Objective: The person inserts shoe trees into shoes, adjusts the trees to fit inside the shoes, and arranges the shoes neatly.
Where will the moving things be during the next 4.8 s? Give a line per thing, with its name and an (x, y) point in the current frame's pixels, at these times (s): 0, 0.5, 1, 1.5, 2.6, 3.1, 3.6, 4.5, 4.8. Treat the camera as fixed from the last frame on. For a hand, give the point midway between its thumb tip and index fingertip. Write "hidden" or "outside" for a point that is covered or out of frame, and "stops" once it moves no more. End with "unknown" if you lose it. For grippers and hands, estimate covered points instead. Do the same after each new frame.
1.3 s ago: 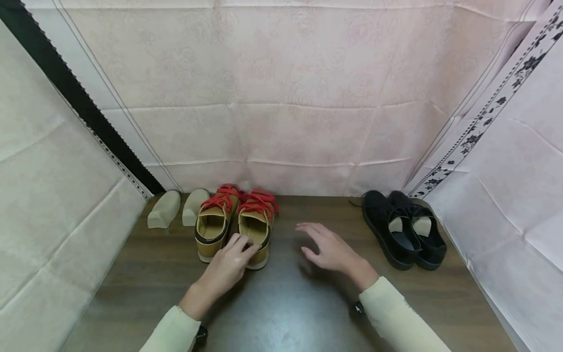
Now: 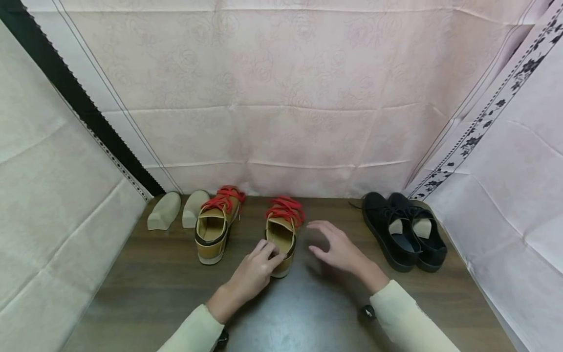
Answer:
tan shoe with red laces: (281, 233) (291, 233) (300, 237) (305, 241) (310, 246) stops
left hand: (277, 258) (288, 259) (300, 264) (311, 271) (316, 276) (309, 272) (290, 254) (249, 227) (236, 220)
right hand: (306, 237) (310, 238) (314, 238) (318, 238) (320, 242) stops

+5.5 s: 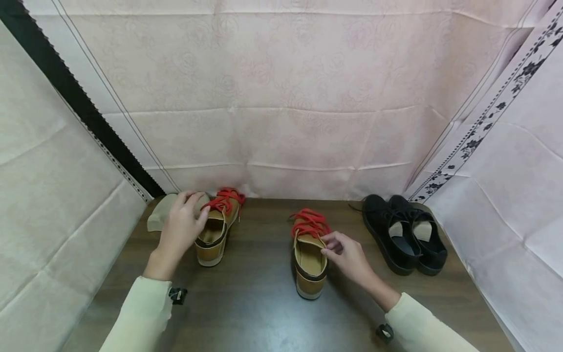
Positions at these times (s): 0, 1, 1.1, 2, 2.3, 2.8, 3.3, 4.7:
cream foam shoe tree: (201, 202) (201, 202) (201, 202) (196, 205) (195, 205) (193, 206) (189, 207) (187, 202)
left hand: (204, 201) (188, 205) (188, 205) (190, 213) (191, 212) (189, 212) (182, 212) (177, 206)

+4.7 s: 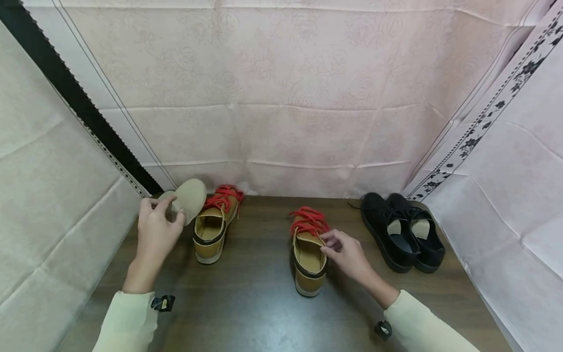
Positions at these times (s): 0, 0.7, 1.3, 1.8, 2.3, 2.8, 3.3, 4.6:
cream foam shoe tree: (188, 199) (206, 201) (228, 207) (244, 215) (262, 230) (279, 242) (286, 253) (306, 258)
left hand: (175, 204) (191, 203) (213, 207) (228, 214) (248, 227) (267, 237) (275, 246) (302, 246)

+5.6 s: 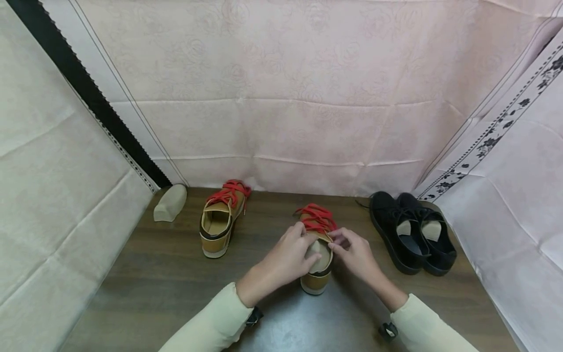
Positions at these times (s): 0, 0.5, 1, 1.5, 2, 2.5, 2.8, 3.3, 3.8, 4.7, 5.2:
left hand: (318, 248) (319, 246) (322, 246) (322, 245) (322, 248) (320, 249) (319, 249) (319, 248) (317, 244) (318, 241) (317, 237)

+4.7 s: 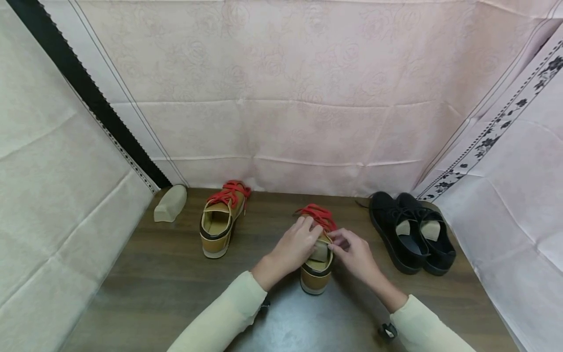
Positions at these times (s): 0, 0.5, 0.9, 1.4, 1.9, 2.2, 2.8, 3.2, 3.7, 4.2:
tan shoe with red laces: (318, 244) (317, 245) (317, 245) (316, 245) (314, 246) (314, 246) (314, 246) (315, 246) (323, 246) (332, 244)
cream foam shoe tree: (319, 250) (319, 251) (319, 251) (315, 248) (315, 248) (315, 248) (315, 248) (315, 248) (323, 248) (333, 246)
left hand: (318, 240) (317, 236) (315, 235) (311, 235) (303, 230) (292, 229) (278, 233) (278, 242) (281, 245) (288, 246)
right hand: (326, 241) (326, 241) (326, 241) (328, 243) (325, 253) (316, 265) (308, 276) (309, 275) (319, 275) (331, 272)

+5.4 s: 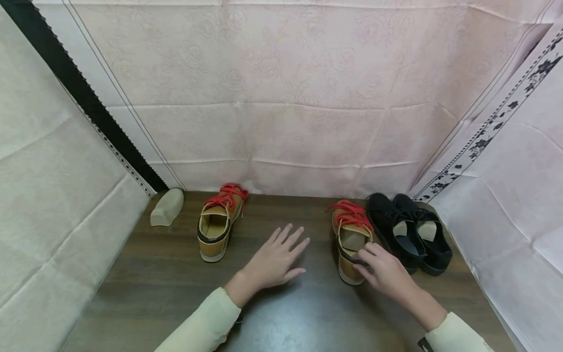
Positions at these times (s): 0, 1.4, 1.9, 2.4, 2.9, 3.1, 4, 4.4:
tan shoe with red laces: (352, 239) (362, 231) stops
cream foam shoe tree: (353, 241) (363, 232) stops
left hand: (305, 255) (314, 255) (311, 252) (301, 245) (287, 240) (278, 239) (240, 236) (227, 237)
right hand: (352, 264) (366, 255) (366, 254) (360, 252) (341, 249) (334, 250) (315, 250) (305, 249)

